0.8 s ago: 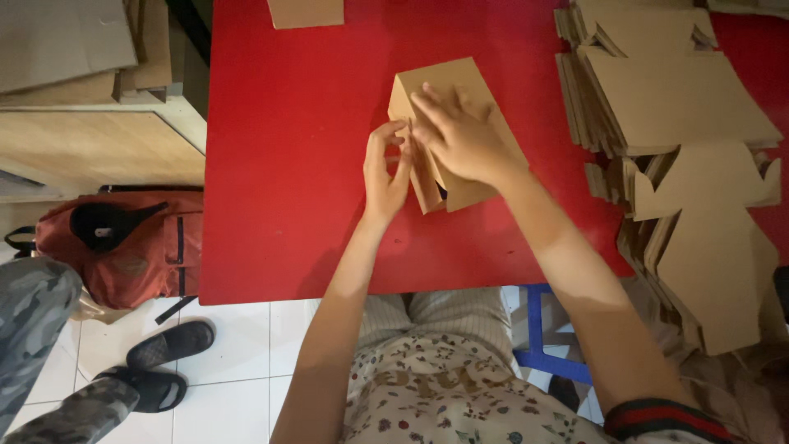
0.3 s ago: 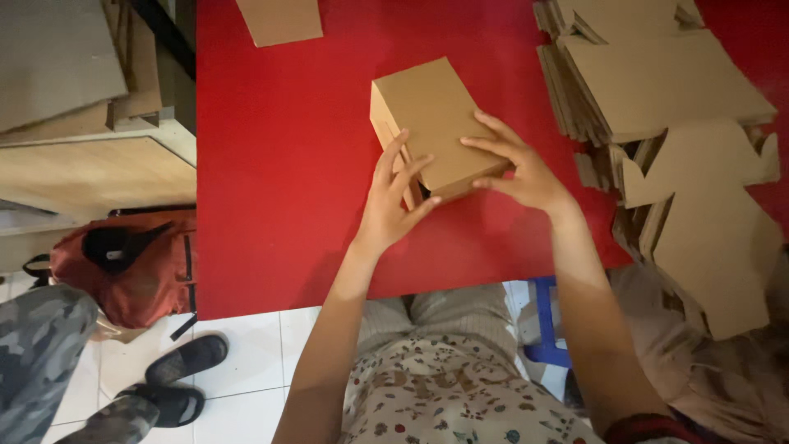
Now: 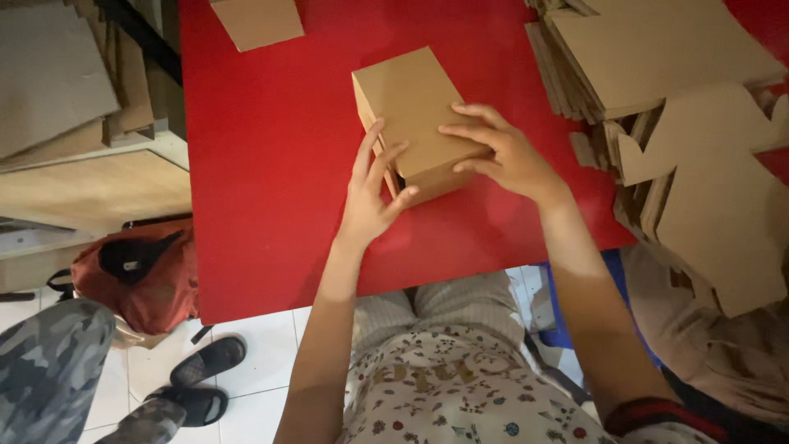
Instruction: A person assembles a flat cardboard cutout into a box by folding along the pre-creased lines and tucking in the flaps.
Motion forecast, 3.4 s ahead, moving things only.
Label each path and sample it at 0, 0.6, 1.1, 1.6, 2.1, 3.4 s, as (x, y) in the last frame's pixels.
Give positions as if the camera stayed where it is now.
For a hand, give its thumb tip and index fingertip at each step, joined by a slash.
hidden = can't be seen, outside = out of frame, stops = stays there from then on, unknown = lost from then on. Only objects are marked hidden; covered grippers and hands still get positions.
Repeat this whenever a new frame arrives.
left hand: (421, 193)/(408, 151) (414, 194)/(374, 144) (399, 194)/(370, 151) (393, 193)/(369, 149) (396, 195)/(373, 151) (400, 130)/(370, 87)
right hand: (454, 179)/(443, 137) (435, 181)/(433, 140) (431, 179)/(430, 139) (432, 177)/(431, 136) (436, 181)/(435, 142) (409, 131)/(414, 84)

